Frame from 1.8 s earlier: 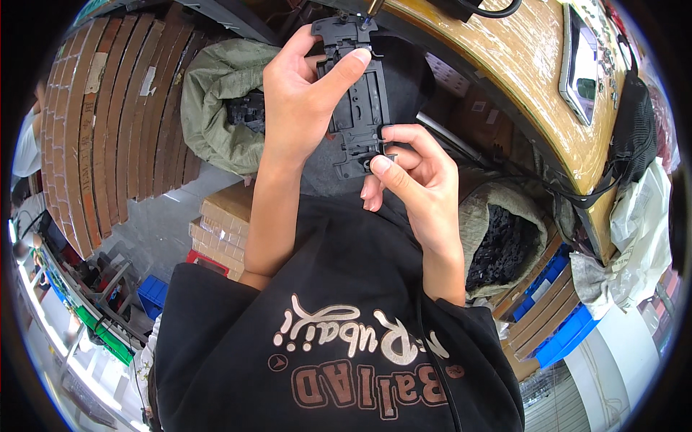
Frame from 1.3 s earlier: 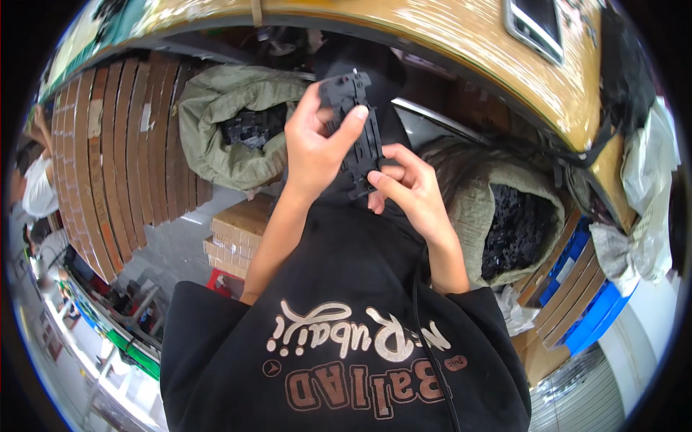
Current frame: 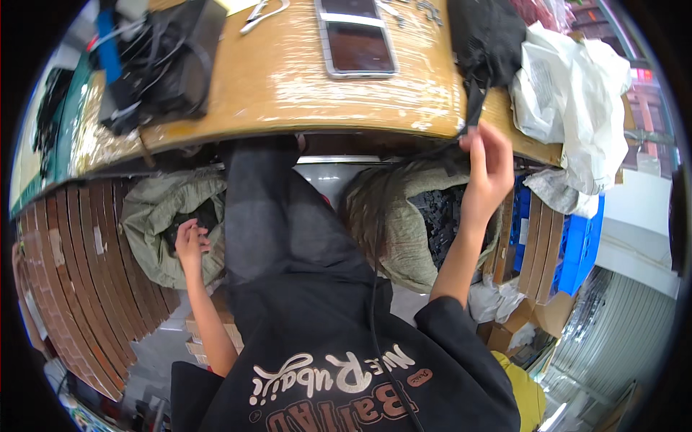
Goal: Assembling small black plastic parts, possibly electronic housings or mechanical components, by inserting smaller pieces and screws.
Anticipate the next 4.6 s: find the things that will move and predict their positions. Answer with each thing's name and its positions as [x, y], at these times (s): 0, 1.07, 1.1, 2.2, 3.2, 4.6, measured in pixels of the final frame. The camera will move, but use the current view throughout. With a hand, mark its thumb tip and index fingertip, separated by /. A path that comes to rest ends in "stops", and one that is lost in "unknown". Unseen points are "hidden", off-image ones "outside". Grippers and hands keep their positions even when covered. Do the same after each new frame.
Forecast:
black plastic toy car chassis: hidden hidden hidden [203, 237] [274, 252] [263, 268]
small silver metal strip: hidden hidden hidden [451, 36] [296, 226] [284, 234]
left hand: [194, 226]/[196, 221] [191, 211]/[186, 232] [194, 208]/[189, 228] [189, 230]/[201, 201] [286, 262]/[265, 270] [277, 273]/[256, 270]
right hand: [476, 137]/[482, 124] [458, 33]/[458, 31] [464, 37]/[464, 34] [455, 49]/[467, 42] [308, 219]/[310, 198] [295, 227]/[303, 219]

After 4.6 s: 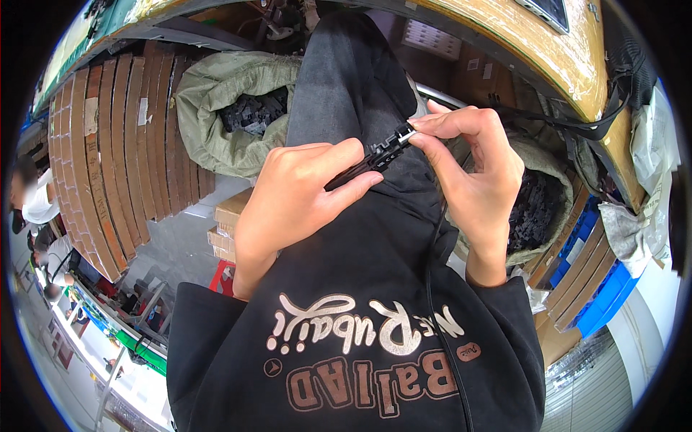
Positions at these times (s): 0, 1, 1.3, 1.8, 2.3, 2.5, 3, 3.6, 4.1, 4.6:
black plastic toy car chassis: [355, 170] [346, 178] [311, 167] [296, 95] [289, 82] [288, 83] [285, 78] [284, 74] [466, 136] [526, 216]
left hand: [370, 181]/[346, 169] [346, 127]/[368, 129] [320, 131]/[362, 134] [285, 55]/[281, 44] [279, 38]/[273, 26] [277, 37]/[275, 24] [274, 35]/[274, 25] [274, 34]/[273, 22] [310, 90]/[314, 90] [300, 78]/[307, 79]
right hand: [420, 133]/[440, 128] [418, 133]/[411, 119] [374, 118]/[365, 106] [321, 116]/[315, 101] [317, 102]/[310, 84] [316, 103]/[308, 84] [311, 98]/[306, 81] [309, 95]/[307, 78] [464, 165]/[477, 156] [528, 223]/[536, 230]

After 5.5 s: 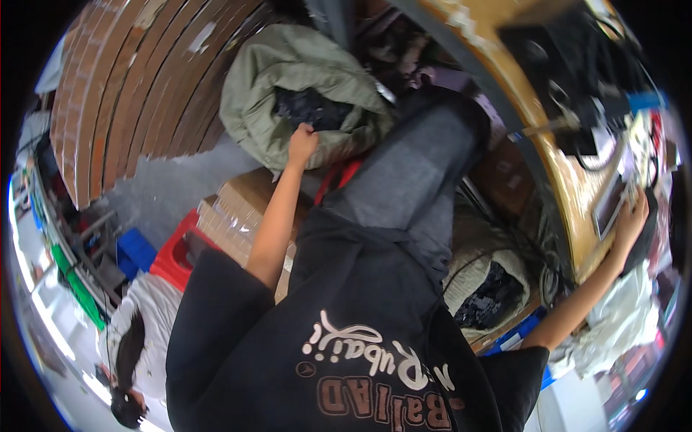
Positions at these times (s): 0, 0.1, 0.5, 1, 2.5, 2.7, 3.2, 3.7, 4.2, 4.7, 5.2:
black plastic toy car chassis: hidden hidden hidden hidden [474, 277] [472, 269] [459, 238] [457, 262] [453, 263] [454, 272] [449, 272]
small silver metal strip: hidden hidden hidden hidden [506, 276] [506, 267] [505, 265] [507, 262] [501, 270] [497, 273] [493, 276]
left hand: [315, 133]/[310, 129] [306, 133]/[300, 128] [300, 115]/[288, 106] [303, 121]/[285, 115] [465, 311]/[488, 276] [466, 291]/[481, 285] [475, 252]/[479, 218] [476, 276]/[482, 233] [467, 277]/[483, 250] [465, 286]/[484, 263] [460, 287]/[479, 264]
right hand: [629, 200]/[638, 186] [628, 197]/[633, 181] [630, 205]/[632, 199] [629, 211]/[630, 209] [501, 279]/[514, 273] [502, 271]/[513, 265] [501, 272]/[512, 266] [505, 270]/[513, 265] [497, 277]/[506, 273] [494, 279]/[503, 276] [490, 284]/[500, 281]

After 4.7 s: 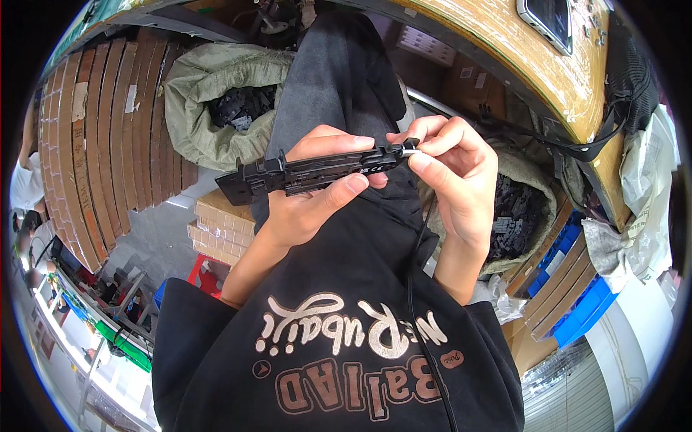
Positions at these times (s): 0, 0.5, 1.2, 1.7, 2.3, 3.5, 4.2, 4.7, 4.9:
black plastic toy car chassis: [320, 171] [310, 173] [312, 183] [311, 187] [285, 90] [284, 70] [283, 66] [444, 135] [500, 204]
left hand: [361, 186]/[360, 142] [351, 190]/[348, 145] [352, 203]/[357, 152] [322, 163]/[374, 154] [287, 54]/[283, 38] [282, 39]/[279, 28] [284, 37]/[277, 28] [404, 137]/[394, 98] [363, 116]/[365, 102]
right hand: [411, 164]/[425, 154] [405, 171]/[420, 161] [407, 173]/[428, 162] [370, 146]/[399, 113] [313, 137]/[320, 103] [313, 122]/[321, 85] [313, 120]/[319, 85] [440, 168]/[444, 162] [484, 217]/[487, 217]

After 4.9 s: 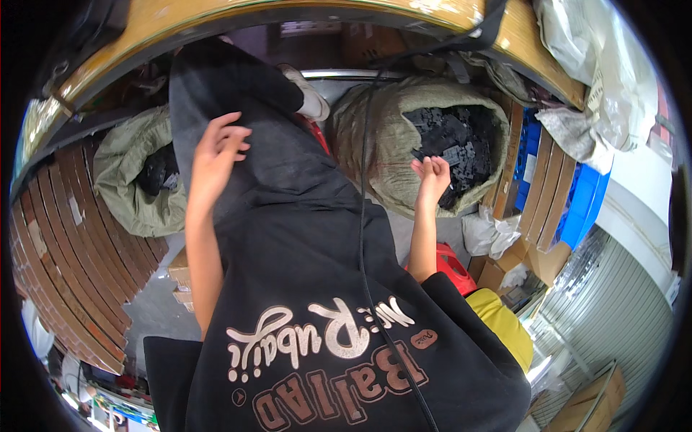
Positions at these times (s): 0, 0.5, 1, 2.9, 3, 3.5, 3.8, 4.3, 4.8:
black plastic toy car chassis: hidden hidden hidden [167, 182] [194, 176] [241, 171] [246, 181] [248, 194] [247, 195]
small silver metal strip: hidden hidden hidden [311, 57] [293, 87] [279, 103] [257, 128] [250, 153] [245, 156]
left hand: [239, 132]/[238, 117] [169, 155]/[171, 144] [177, 175]/[177, 170] [165, 175]/[153, 157] [200, 170]/[185, 145] [257, 175]/[240, 147] [264, 189]/[244, 159] [267, 200]/[251, 171] [257, 201]/[243, 172]
right hand: [428, 158]/[431, 156] [462, 147]/[483, 145] outside [331, 52]/[333, 43] [297, 93]/[287, 78] [276, 107]/[276, 100] [261, 136]/[258, 120] [254, 159]/[253, 140] [247, 156]/[248, 141]

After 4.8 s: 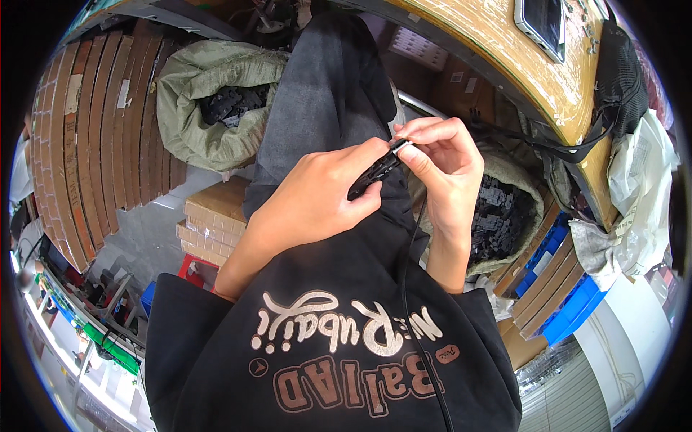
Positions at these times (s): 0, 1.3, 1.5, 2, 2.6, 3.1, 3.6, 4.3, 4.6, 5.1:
black plastic toy car chassis: [369, 178] [291, 75] [291, 73] [291, 72] [288, 67] [285, 69] [458, 149] hidden hidden hidden
left hand: [373, 188]/[379, 157] [297, 34]/[299, 16] [296, 33]/[298, 15] [298, 34]/[300, 16] [295, 21]/[294, 7] [289, 26]/[297, 11] [301, 98]/[301, 97] [269, 102]/[274, 103] [263, 104]/[266, 106] [241, 119]/[235, 117]
right hand: [403, 148]/[414, 139] [304, 104]/[309, 97] [304, 102]/[310, 95] [301, 99]/[307, 93] [297, 92]/[302, 83] [292, 91]/[301, 84] [443, 165]/[456, 161] [533, 228]/[546, 231] [599, 106]/[605, 103] [601, 62]/[601, 61]

